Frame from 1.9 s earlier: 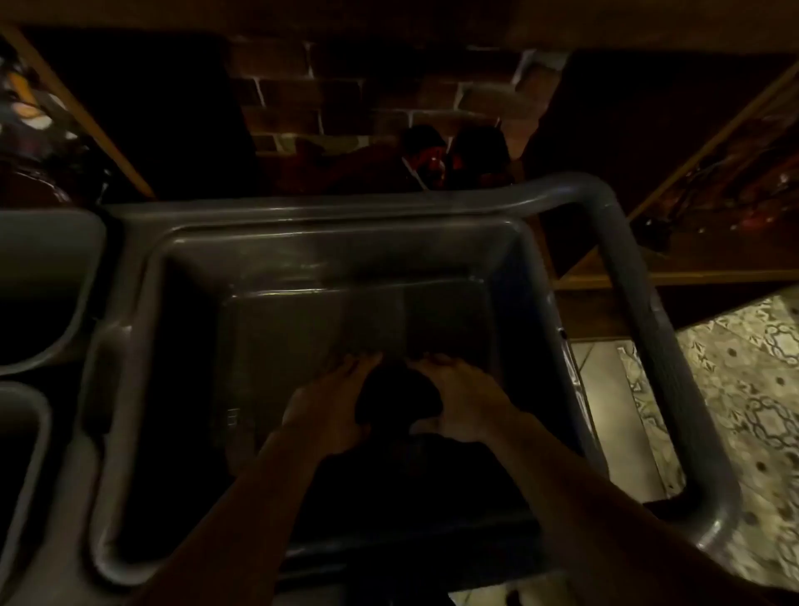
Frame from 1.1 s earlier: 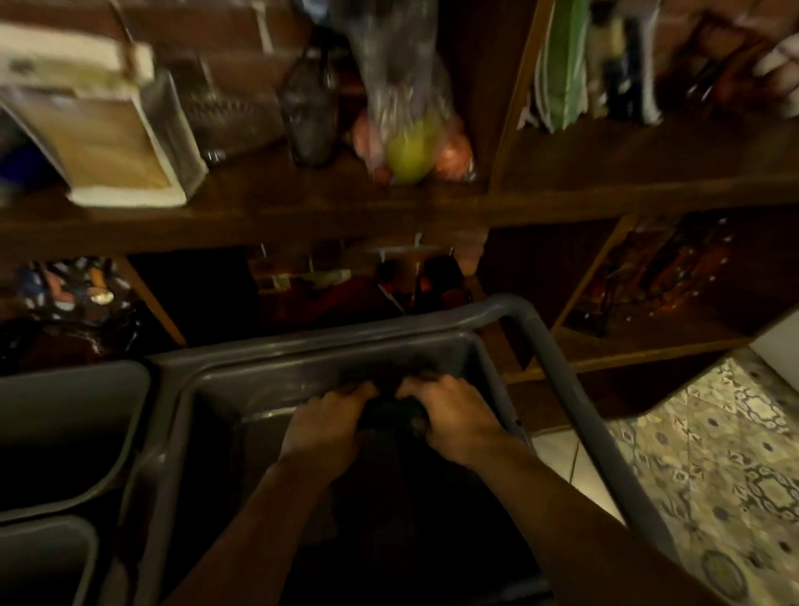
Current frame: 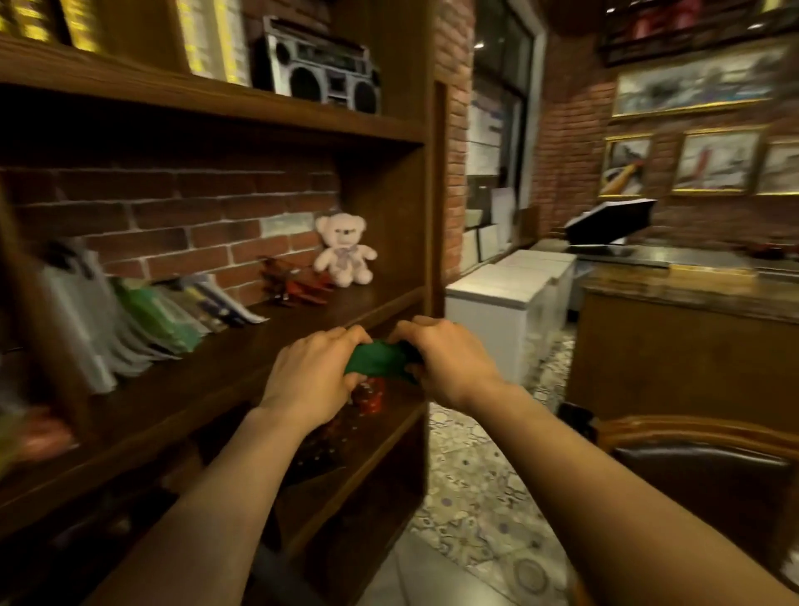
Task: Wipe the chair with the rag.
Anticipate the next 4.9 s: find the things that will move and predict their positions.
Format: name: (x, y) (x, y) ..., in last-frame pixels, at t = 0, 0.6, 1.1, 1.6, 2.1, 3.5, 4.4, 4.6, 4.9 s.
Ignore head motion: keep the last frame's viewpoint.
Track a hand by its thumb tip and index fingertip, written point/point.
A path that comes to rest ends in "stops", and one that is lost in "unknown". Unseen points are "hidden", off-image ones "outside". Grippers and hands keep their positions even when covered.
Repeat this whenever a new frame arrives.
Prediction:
green rag: (381, 360) (628, 444) (600, 565) (584, 603) outside outside outside outside outside
left hand: (367, 375)/(374, 346) (611, 456)/(620, 429) (583, 570)/(590, 549) outside/(580, 586) (597, 583)/(600, 574) outside outside outside outside
right hand: (411, 370)/(390, 342) (653, 458)/(636, 428) (622, 582)/(607, 551) outside/(584, 577) outside outside outside outside outside

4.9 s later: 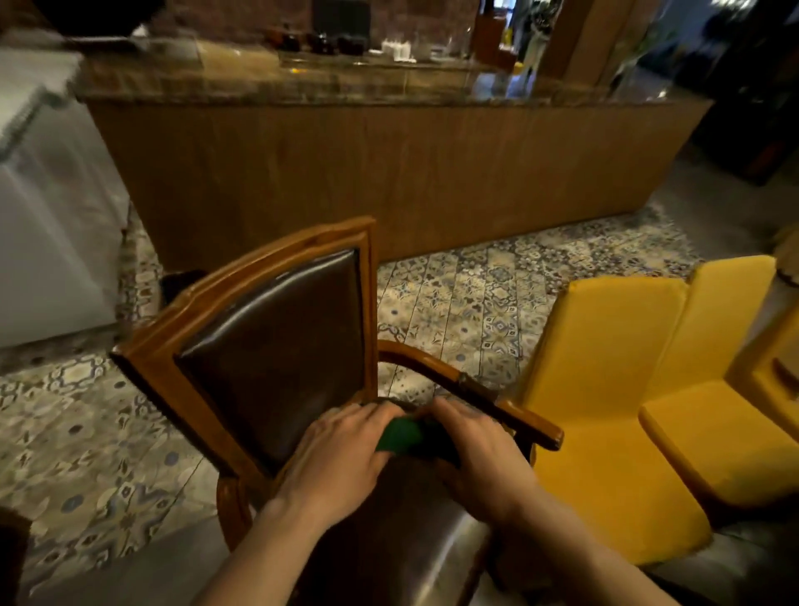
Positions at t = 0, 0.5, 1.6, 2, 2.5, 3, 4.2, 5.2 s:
green rag: (409, 436) (440, 364) (427, 357) (472, 380) (503, 401) (535, 420) (552, 320) (374, 2)
left hand: (394, 449)/(408, 410) (426, 378)/(438, 345) (416, 342)/(409, 329) (437, 345)/(428, 332) (501, 382)/(495, 369) (499, 389)/(499, 373) (545, 320)/(548, 306) outside
right hand: (420, 455)/(413, 415) (455, 376)/(445, 349) (439, 357)/(423, 342) (479, 381)/(468, 365) (518, 413)/(501, 387) (558, 425)/(538, 411) (565, 338)/(560, 315) (433, 34)/outside

